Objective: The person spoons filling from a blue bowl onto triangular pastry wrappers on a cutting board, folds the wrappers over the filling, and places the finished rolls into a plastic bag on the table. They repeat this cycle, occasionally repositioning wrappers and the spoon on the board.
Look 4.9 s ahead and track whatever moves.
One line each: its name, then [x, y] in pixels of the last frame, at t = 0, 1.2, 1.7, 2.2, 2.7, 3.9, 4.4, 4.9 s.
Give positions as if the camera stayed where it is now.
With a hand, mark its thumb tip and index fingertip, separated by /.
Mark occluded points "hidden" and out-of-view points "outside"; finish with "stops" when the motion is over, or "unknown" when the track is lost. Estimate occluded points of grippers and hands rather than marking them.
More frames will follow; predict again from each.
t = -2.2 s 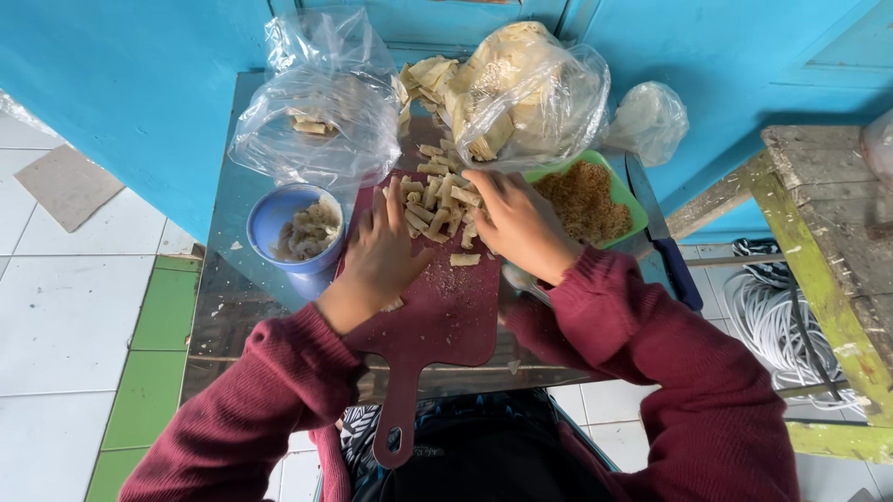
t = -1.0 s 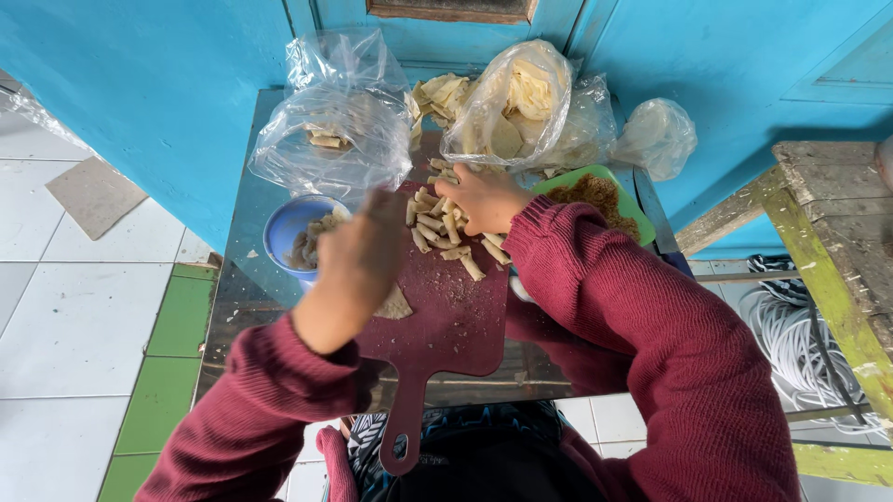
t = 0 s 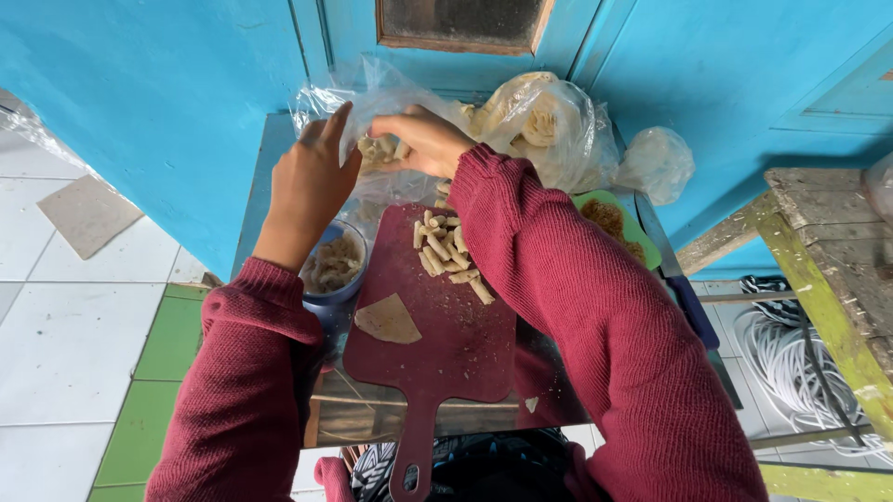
clear plastic bag of rolls: [374, 132] [381, 145] [385, 138] [385, 138] [385, 138] [385, 130] [365, 104] [373, 94]
bunch of small pastry rolls: [380, 146] [455, 221] [400, 163] [465, 244] [476, 243] [402, 139] [364, 148] [387, 140]
left hand: [359, 151]/[347, 100] [378, 192]/[350, 134] [356, 180]/[358, 143] [468, 285]/[426, 215] [507, 282]/[451, 213] [383, 143]/[380, 126] [334, 27]/[336, 16] [307, 48]/[319, 22]
right hand: [370, 125]/[371, 138] [438, 258]/[426, 237] [418, 189]/[390, 173] [508, 291]/[462, 222] [505, 261]/[464, 210] [403, 106]/[402, 103] [393, 45]/[401, 41] [414, 59]/[414, 65]

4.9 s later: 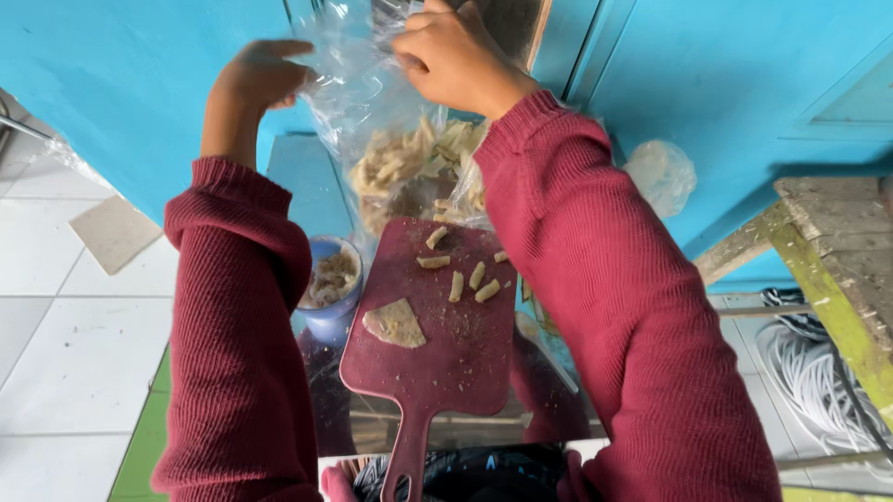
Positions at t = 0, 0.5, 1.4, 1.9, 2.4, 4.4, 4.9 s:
bunch of small pastry rolls: [391, 158] [380, 168] [366, 165] stops
left hand: [304, 66]/[317, 39] [358, 48]/[353, 9] [426, 233]/[430, 214] [456, 213]/[442, 196] [453, 216]/[439, 200] [444, 228]/[437, 223] unknown
right hand: [413, 74]/[413, 81] [429, 51]/[421, 51] [499, 215]/[474, 213] [491, 259]/[484, 247] [516, 248]/[496, 240] [479, 277]/[485, 258] [383, 16]/[394, 5]

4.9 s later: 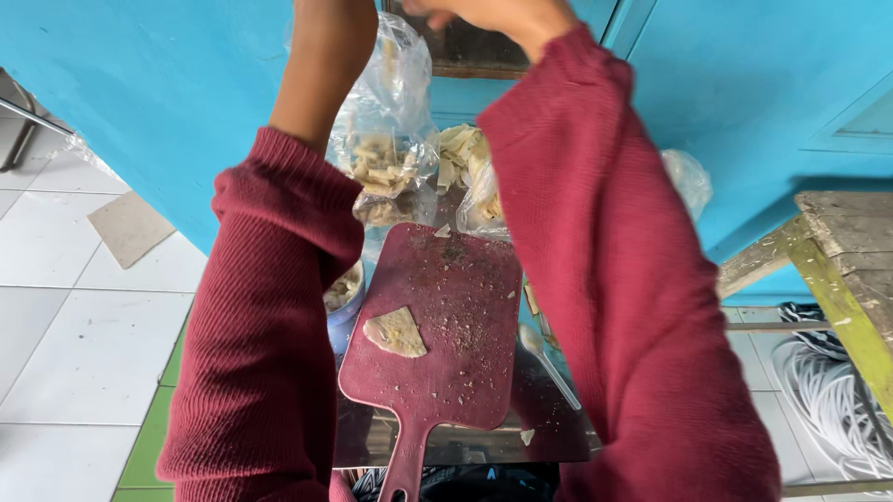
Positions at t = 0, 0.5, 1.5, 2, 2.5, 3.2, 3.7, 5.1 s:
triangular pastry wrapper: [395, 333] [395, 333] [441, 333] [455, 338] [447, 339] stops
white plastic spoon: [547, 363] [547, 363] [547, 363] [541, 344] [552, 347] [529, 317] [499, 302] [456, 319]
right hand: [397, 14]/[409, 3] [440, 84]/[439, 84] unknown

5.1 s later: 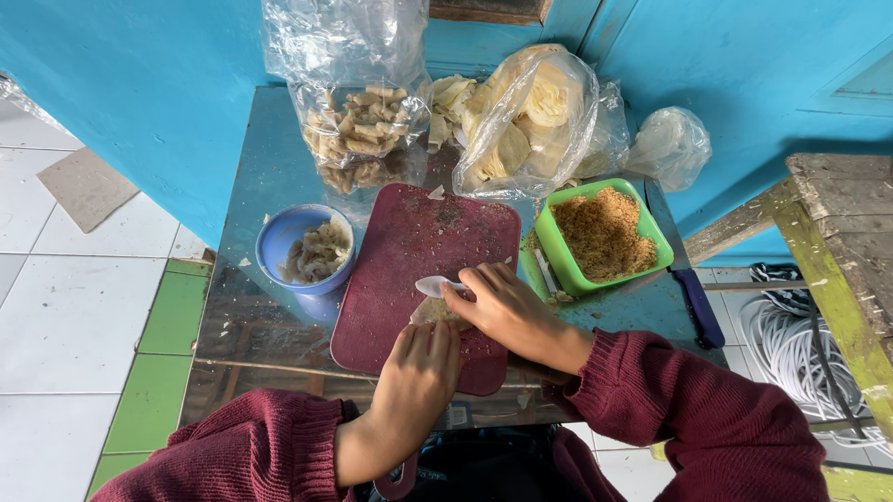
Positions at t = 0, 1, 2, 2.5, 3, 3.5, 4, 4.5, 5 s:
white plastic spoon: [446, 287] [445, 289] [450, 289] [451, 278] [478, 249] [506, 247] stops
left hand: [455, 359]/[446, 324] [459, 359]/[448, 326] [458, 359]/[448, 324] [460, 360]/[448, 326] [460, 359]/[451, 326] [450, 352]/[450, 330] [435, 329]/[405, 320] [436, 329]/[415, 316] [443, 326]/[417, 309]
right hand: [468, 304]/[446, 285] [472, 306]/[447, 278] [474, 310]/[447, 288] [477, 302]/[451, 277] [489, 286]/[472, 255] [594, 263]/[591, 245] [594, 245]/[596, 244] [456, 313]/[456, 304] [454, 324]/[444, 312]

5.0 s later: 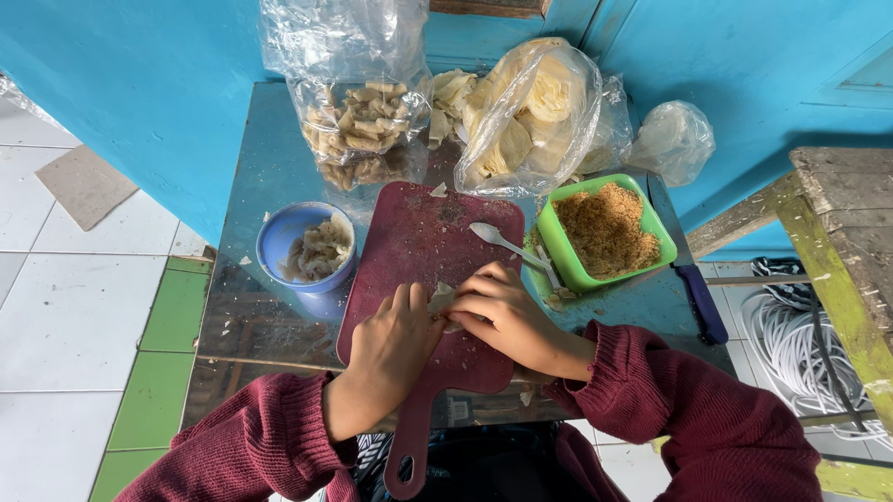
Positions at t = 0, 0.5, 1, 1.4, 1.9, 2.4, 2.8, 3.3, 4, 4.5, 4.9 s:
left hand: [444, 323]/[418, 307] [443, 323]/[434, 296] [450, 315]/[439, 295] [438, 324]/[442, 300] [439, 328]/[439, 311] [440, 321]/[433, 316] [433, 341]/[438, 320] [436, 321]/[431, 310] [440, 319]/[435, 308] [431, 319]/[437, 301] [426, 318]/[435, 301]
right hand: [455, 321]/[445, 310] [472, 316]/[478, 305] [475, 321]/[483, 308] [477, 320]/[481, 298] [461, 326]/[460, 307] [462, 330]/[453, 316] [461, 342]/[454, 324] [456, 319]/[455, 311] [455, 320]/[455, 310] [456, 323]/[456, 307] [459, 307]/[458, 295]

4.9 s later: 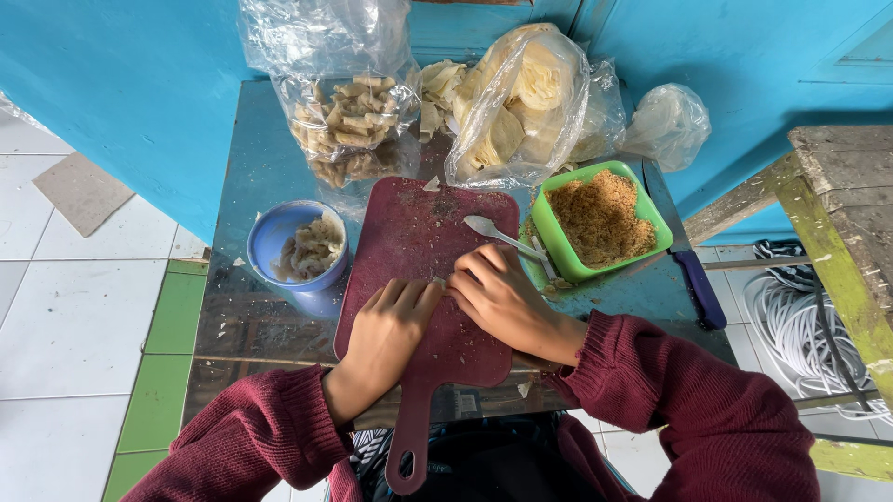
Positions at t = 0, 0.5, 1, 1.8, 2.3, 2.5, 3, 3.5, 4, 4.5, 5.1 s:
triangular pastry wrapper: [441, 286] [436, 279] [430, 260] [441, 202] stops
plastic bag of pastry wrappers: [519, 105] [519, 105] [519, 105] [519, 105] [538, 85] [535, 88] [543, 94] stops
stack of folded pastry wrappers: hidden hidden hidden [496, 135] [498, 135] [499, 134] [535, 148] [455, 280] [432, 292] [464, 284] [469, 277]
left hand: [424, 308]/[432, 291] [418, 302]/[425, 267] [414, 279]/[419, 238] [429, 288]/[432, 233] [428, 288]/[437, 240] [428, 287]/[436, 241] [477, 244]/[506, 249] [444, 278]/[470, 256] [429, 301]/[425, 262] [457, 291]/[477, 255] [445, 276]/[462, 246]
right hand: [456, 297]/[454, 285] [465, 305]/[447, 278] [458, 272]/[439, 247] [537, 121]/[531, 125] [515, 135]/[498, 95] [521, 130]/[502, 84] [554, 176]/[570, 144] [496, 274]/[487, 270] [458, 298]/[455, 271] [482, 278]/[483, 270] [474, 285]/[462, 253]

